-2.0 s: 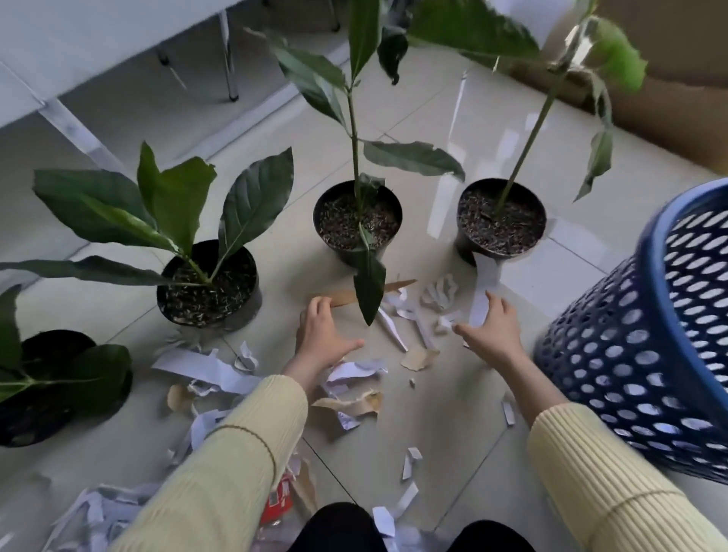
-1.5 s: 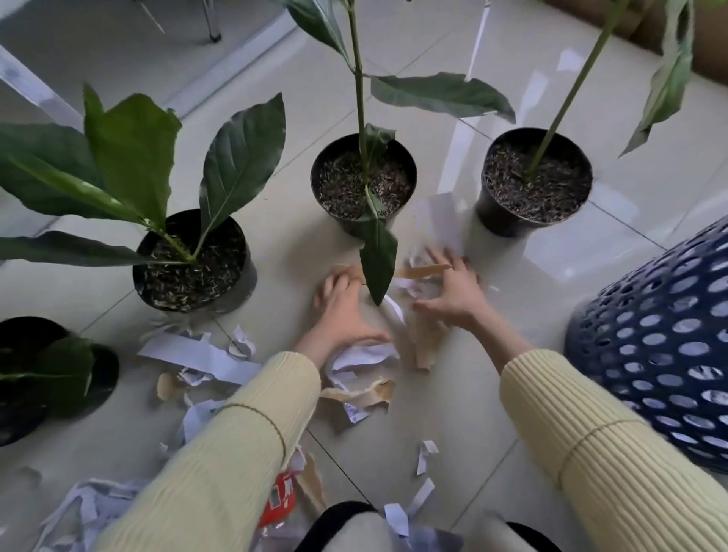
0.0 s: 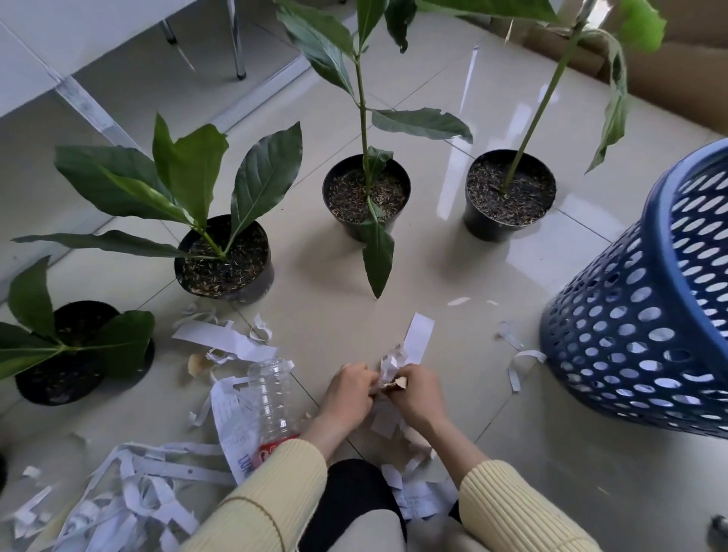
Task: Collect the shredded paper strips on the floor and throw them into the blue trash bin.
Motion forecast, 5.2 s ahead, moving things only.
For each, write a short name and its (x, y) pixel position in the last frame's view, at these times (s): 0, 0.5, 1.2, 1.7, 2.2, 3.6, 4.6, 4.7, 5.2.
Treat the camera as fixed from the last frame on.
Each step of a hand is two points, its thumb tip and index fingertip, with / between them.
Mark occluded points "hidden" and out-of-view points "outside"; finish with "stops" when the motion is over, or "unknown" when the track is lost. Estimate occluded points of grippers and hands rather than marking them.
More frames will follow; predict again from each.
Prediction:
bunch of white and brown paper scraps: (390, 373) (413, 318) (719, 213) (649, 313) stops
small bunch of white paper strips and brown scraps: (400, 438) (400, 438) (400, 438) (400, 438) (400, 438) (418, 392) (420, 377) (421, 371) (420, 369)
small curled white paper scraps: (519, 356) (519, 356) (519, 356) hidden hidden (481, 365) (461, 378) (479, 364) (468, 376)
left hand: (369, 389)/(375, 386) (410, 340)/(403, 344) outside outside outside (423, 428)/(408, 349) (394, 386)/(402, 373) (398, 384)/(402, 375) (405, 378)/(404, 382)
right hand: (388, 390)/(381, 388) (432, 342)/(424, 341) outside outside outside (467, 395)/(457, 364) (450, 377)/(453, 378) (475, 355)/(480, 359) (467, 365)/(464, 362)

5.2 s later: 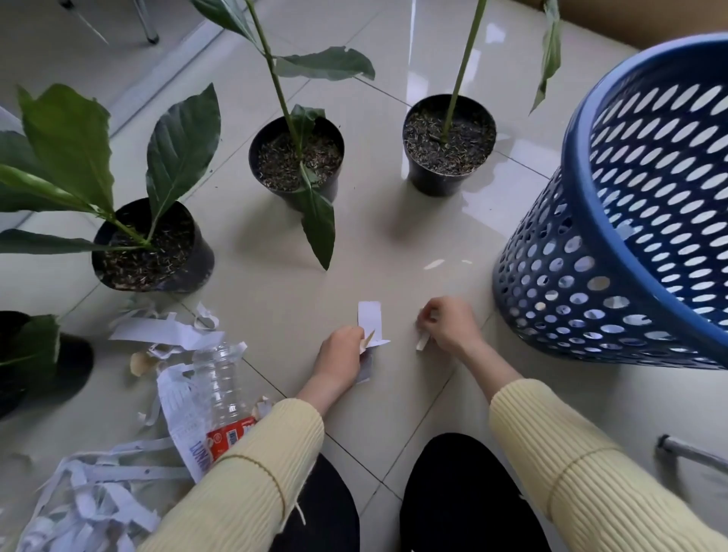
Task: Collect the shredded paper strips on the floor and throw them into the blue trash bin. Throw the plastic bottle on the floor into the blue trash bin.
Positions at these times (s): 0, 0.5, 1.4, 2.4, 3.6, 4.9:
small bunch of white paper strips and brown scraps: (367, 337) (390, 325) outside hidden hidden hidden
small curled white paper scraps: (424, 337) (449, 346) outside hidden hidden hidden
left hand: (360, 347)/(359, 352) (372, 306)/(374, 319) outside (599, 229)/(608, 177) (213, 443)/(205, 422) unknown
right hand: (422, 326)/(419, 323) (450, 332)/(449, 329) outside (712, 193)/outside (212, 423)/(242, 381) unknown

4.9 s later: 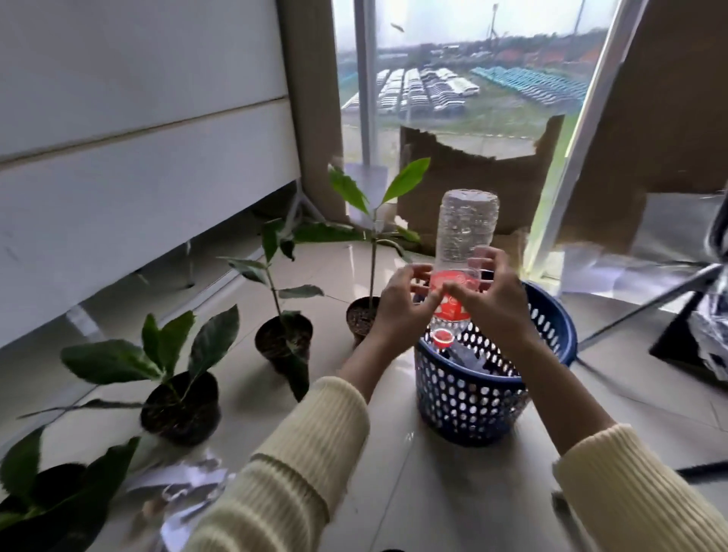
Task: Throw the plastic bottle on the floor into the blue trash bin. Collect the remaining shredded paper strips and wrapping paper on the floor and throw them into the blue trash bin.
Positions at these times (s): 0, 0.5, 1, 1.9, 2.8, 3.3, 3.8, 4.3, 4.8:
clear plastic bottle with red label: (460, 259) (518, 328) hidden hidden hidden hidden hidden hidden hidden
left hand: (445, 285)/(431, 267) (481, 354)/(485, 338) (477, 362)/(472, 374) (245, 496)/(212, 465) outside outside outside outside outside
right hand: (439, 283)/(470, 251) (487, 360)/(524, 316) (498, 354)/(515, 327) (297, 439)/(295, 392) (171, 499)/(172, 460) (145, 509)/(146, 475) (186, 545)/(208, 502) outside outside

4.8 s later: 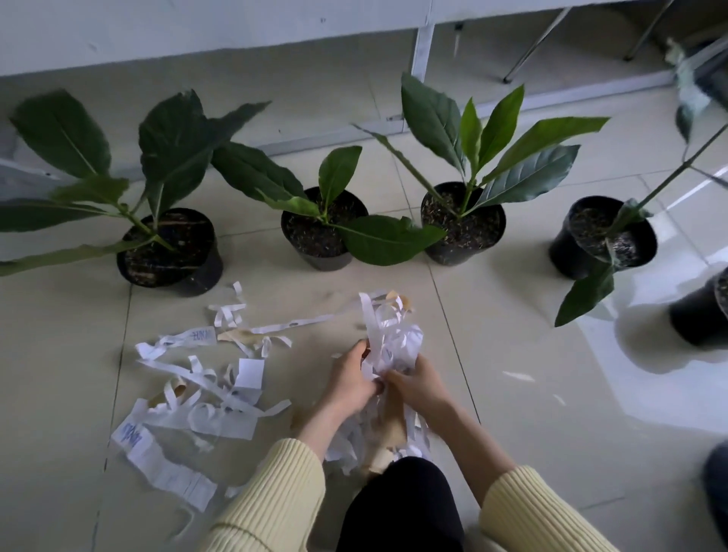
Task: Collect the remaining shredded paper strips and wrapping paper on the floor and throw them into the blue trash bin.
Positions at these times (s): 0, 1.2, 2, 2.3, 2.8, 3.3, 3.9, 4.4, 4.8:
large bunch of shredded paper and brown wrapping: (388, 364) outside outside outside stops
bunch of brown wrapping scraps and white strips: hidden hidden hidden hidden hidden (378, 412) (378, 412) (361, 417) (353, 417)
left hand: (381, 383)/(383, 347) outside outside outside outside (619, 446)/(583, 367) (316, 527)/(277, 463) outside/(281, 531) (317, 506)/(276, 468)
right hand: (380, 372)/(382, 368) outside outside outside outside (669, 405)/(661, 372) (383, 500)/(387, 482) outside/(398, 530) (349, 499)/(356, 463)

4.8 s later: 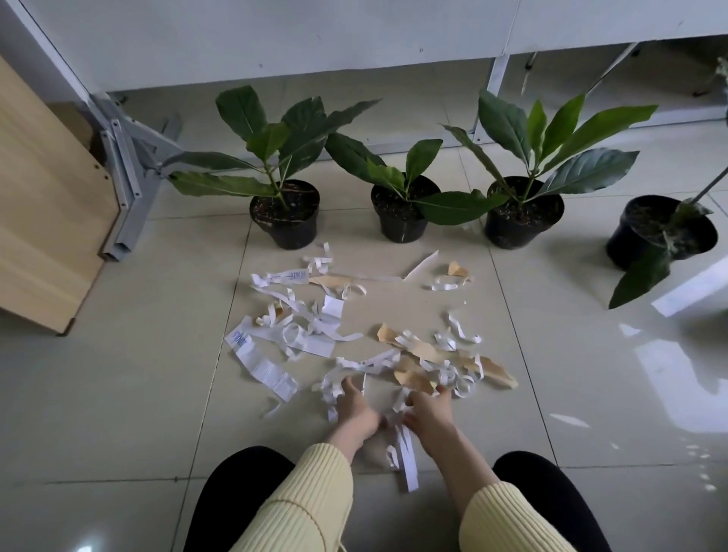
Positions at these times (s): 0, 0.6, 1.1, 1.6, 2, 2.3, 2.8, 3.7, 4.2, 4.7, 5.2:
bunch of brown wrapping scraps and white strips: (404, 381) (406, 345) (419, 346) (412, 338) (423, 331) (456, 311) (702, 234) outside outside outside hidden
left hand: (381, 408)/(348, 378) (392, 367)/(369, 344) (404, 376)/(362, 322) (420, 322)/(406, 316) (428, 331)/(431, 320) (465, 321)/(469, 296) outside outside outside outside (664, 234)/(639, 197)
right hand: (410, 403)/(416, 383) (441, 342)/(439, 332) (464, 329)/(477, 332) (426, 320)/(429, 310) (428, 320)/(429, 318) (470, 312)/(463, 304) outside outside outside outside (696, 243)/outside

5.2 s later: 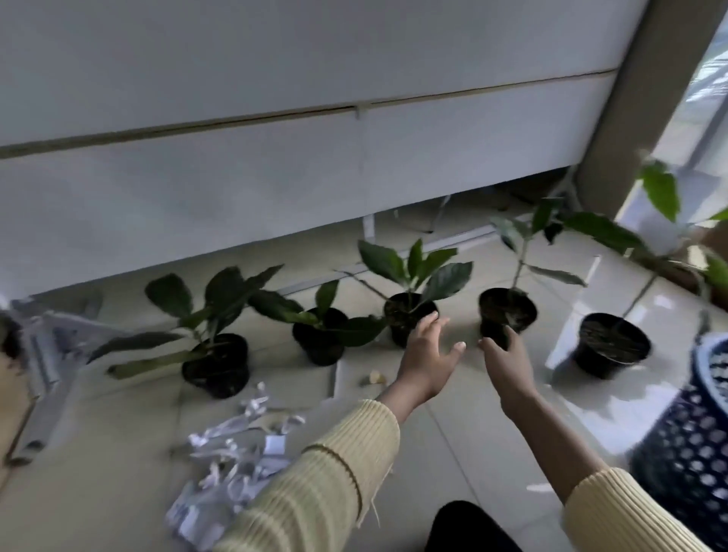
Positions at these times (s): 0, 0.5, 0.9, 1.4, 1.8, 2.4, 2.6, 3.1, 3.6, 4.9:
bunch of white strips and torn receipts: (233, 472) (233, 472) (233, 472) (238, 483) (235, 468) (241, 474) (243, 472) (263, 426) (365, 352) outside
left hand: (463, 341)/(448, 318) (259, 441)/(242, 426) (204, 534)/(168, 519) (226, 522)/(184, 483) (242, 492)/(219, 444) (242, 487)/(243, 471) (241, 481)/(241, 484) (257, 443)/(256, 445) (361, 369)/(354, 373) outside
right hand: (482, 341)/(502, 325) (317, 403)/(337, 379) (289, 453)/(303, 416) (267, 475)/(271, 424) (238, 499)/(240, 441) (243, 489)/(249, 478) (252, 487)/(253, 478) (273, 444)/(270, 444) (377, 377)/(371, 375) outside

